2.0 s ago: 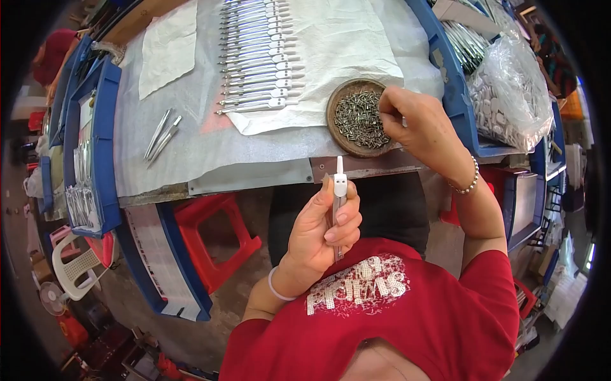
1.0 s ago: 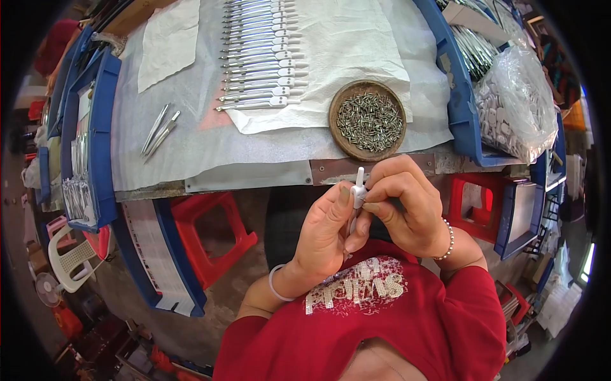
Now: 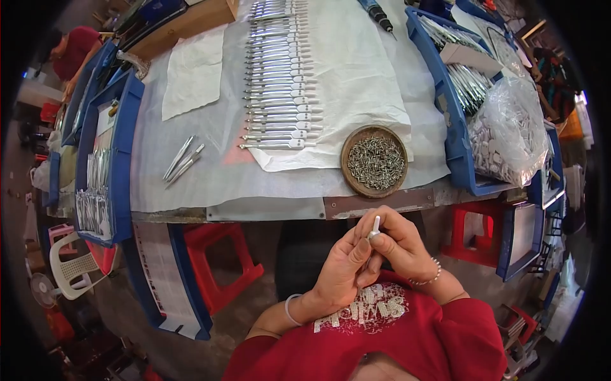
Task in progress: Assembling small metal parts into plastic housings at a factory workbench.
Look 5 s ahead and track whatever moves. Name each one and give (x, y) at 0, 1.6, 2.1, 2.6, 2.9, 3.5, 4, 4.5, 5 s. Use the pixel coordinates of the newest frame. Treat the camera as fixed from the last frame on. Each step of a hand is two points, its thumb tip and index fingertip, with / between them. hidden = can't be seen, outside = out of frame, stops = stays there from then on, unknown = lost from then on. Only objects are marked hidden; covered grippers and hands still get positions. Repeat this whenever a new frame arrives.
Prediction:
metal drawing compass with white head: (372, 240) (351, 233) (356, 235) (361, 243) (349, 238) (279, 155) (274, 19) (275, 19) hidden
left hand: (363, 239)/(381, 220) (334, 218)/(358, 230) (343, 229)/(359, 233) (348, 227)/(374, 233) (345, 230)/(361, 219) (261, 185)/(293, 165) (257, 196)/(268, 166) (252, 215)/(264, 183) (166, 171)/(168, 160)
right hand: (370, 243)/(364, 237) (368, 231)/(375, 222) (367, 237)/(376, 225) (381, 185)/(372, 184) (374, 200)/(371, 192) (323, 144)/(316, 131) (290, 17)/(288, 14) (294, 14)/(296, 12) (382, 253)/(367, 240)

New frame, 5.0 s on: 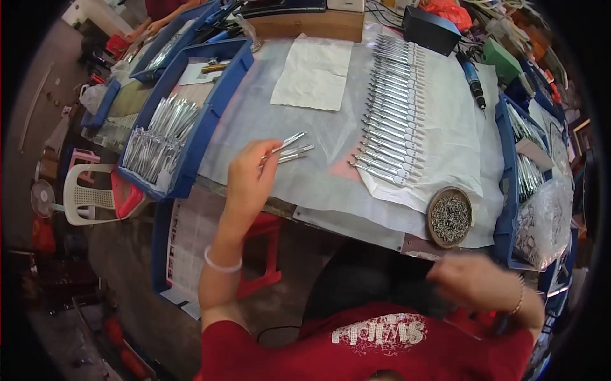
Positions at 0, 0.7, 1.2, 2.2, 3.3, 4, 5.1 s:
silver metal compass leg: (284, 144) (281, 137) (399, 273) (404, 302) (383, 288) (379, 289) (396, 299)
left hand: (273, 155)/(278, 145) (284, 133)/(287, 127) (406, 285)/(396, 272) (408, 303)/(406, 303) (391, 294)/(391, 289) (385, 297)/(391, 292) (404, 302)/(411, 298)
right hand: (442, 292)/(436, 279) (410, 312)/(411, 303) (431, 278)/(423, 263) (423, 280)/(415, 285) (554, 206)/(554, 200) (510, 165)/(505, 158) (556, 192)/(556, 182)

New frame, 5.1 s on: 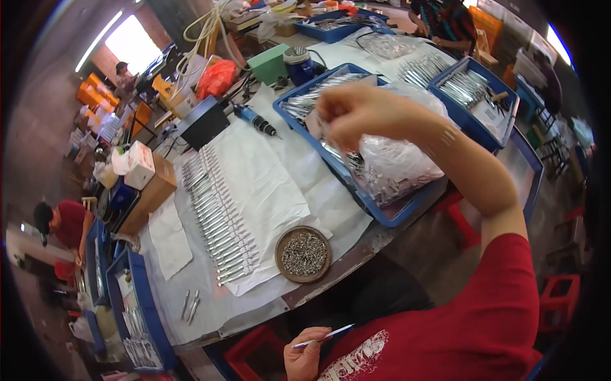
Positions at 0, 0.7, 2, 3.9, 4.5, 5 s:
silver metal compass leg: (323, 337) (319, 320) (330, 335) (266, 288) (285, 309) (318, 306)
silver metal compass leg with thumbscrew: (322, 130) (327, 327) (333, 334) (268, 285) (287, 308) (321, 305)
left hand: (318, 340)/(322, 333) (319, 327)/(319, 318) (326, 323)/(328, 322) (273, 294)/(268, 288) (276, 296)/(281, 291) (306, 289)/(313, 286)
right hand: (335, 137)/(330, 128) (326, 321)/(325, 317) (318, 310)/(327, 312) (262, 291)/(268, 286) (269, 282)/(279, 283) (303, 271)/(312, 275)

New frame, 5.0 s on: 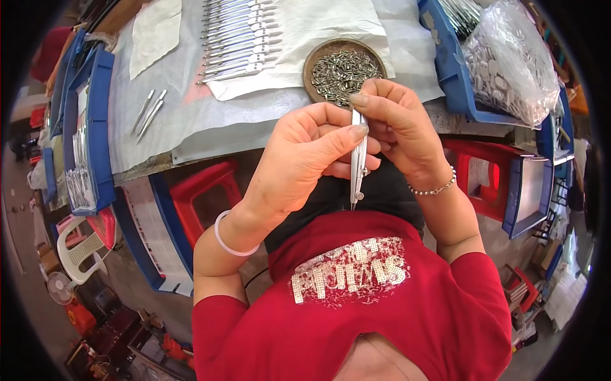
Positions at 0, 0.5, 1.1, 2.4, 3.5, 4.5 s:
silver metal compass leg: (355, 160) (379, 198) (382, 195) (373, 194) (324, 203) hidden
silver metal compass leg with thumbscrew: (362, 160) (381, 202) (385, 199) (378, 193) (326, 197) hidden
white plastic compass head: hidden hidden hidden (383, 167) (344, 194) (340, 195)
left hand: (356, 124)/(362, 127) (375, 172)/(386, 193) (385, 174)/(391, 195) (363, 186)/(383, 196) (330, 209)/(321, 191) (334, 207)/(331, 193)
right hand: (361, 97)/(370, 110) (408, 178)/(401, 176) (550, 95)/(552, 87) (385, 177)/(387, 153) (356, 199)/(353, 184) (353, 203)/(344, 184)

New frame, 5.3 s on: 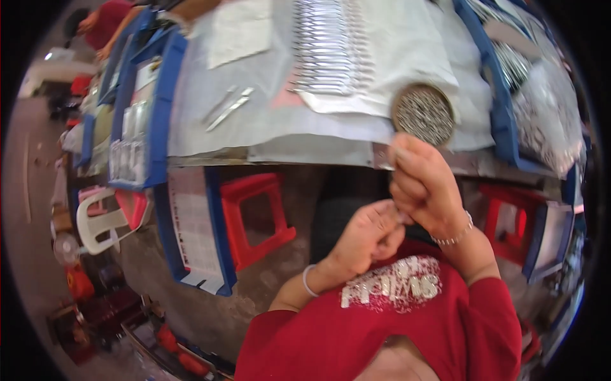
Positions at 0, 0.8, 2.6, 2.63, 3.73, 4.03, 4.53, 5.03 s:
white plastic compass head: hidden (410, 201) (407, 195) (407, 195) (412, 198) (416, 213) (415, 199) (409, 197)
small metal screw: hidden hidden (433, 176) (432, 184) (414, 204) hidden hidden hidden
left hand: (395, 208)/(405, 220) (394, 199)/(413, 210) (395, 190)/(413, 203) (395, 190)/(414, 204) (397, 197)/(408, 206) (406, 214)/(418, 209) (406, 200)/(420, 212) (399, 196)/(413, 210)
right hand: (404, 148)/(399, 163) (405, 133)/(402, 146) (443, 177)/(443, 169) (441, 185)/(442, 178) (413, 211)/(422, 204) (421, 220)/(413, 205) (441, 135)/(441, 121) (440, 122)/(443, 118)

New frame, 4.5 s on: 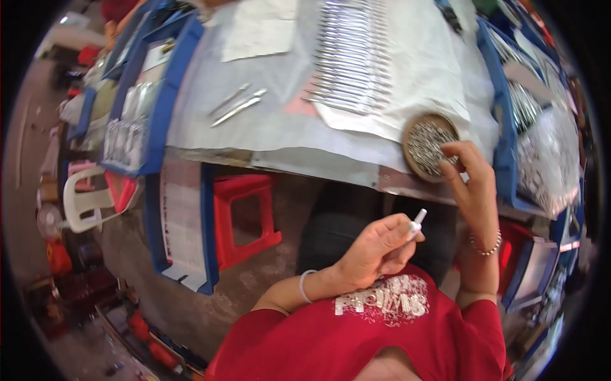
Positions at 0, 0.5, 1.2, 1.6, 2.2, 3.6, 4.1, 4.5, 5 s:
silver metal compass leg: hidden hidden (391, 241) (395, 244) (396, 247) (372, 86) outside outside hidden
silver metal compass leg with thumbscrew: hidden hidden (395, 242) (397, 247) (398, 249) (374, 89) outside outside hidden
white plastic compass head: (415, 226) (409, 223) (402, 218) (406, 223) (409, 225) hidden hidden outside hidden
left hand: (407, 226)/(418, 238) (400, 222)/(411, 236) (387, 209)/(406, 226) (393, 216)/(404, 228) (400, 222)/(417, 224) (320, 176)/(344, 158) (321, 188)/(333, 164) (327, 185)/(330, 165) (290, 215)/(309, 197)
right hand: (447, 166)/(448, 152) (447, 152)/(450, 148) (420, 232)/(426, 222) (412, 231)/(425, 224) (412, 228)/(406, 220) (407, 83)/(404, 73) (372, 2)/(368, 1) outside (420, 82)/(413, 68)

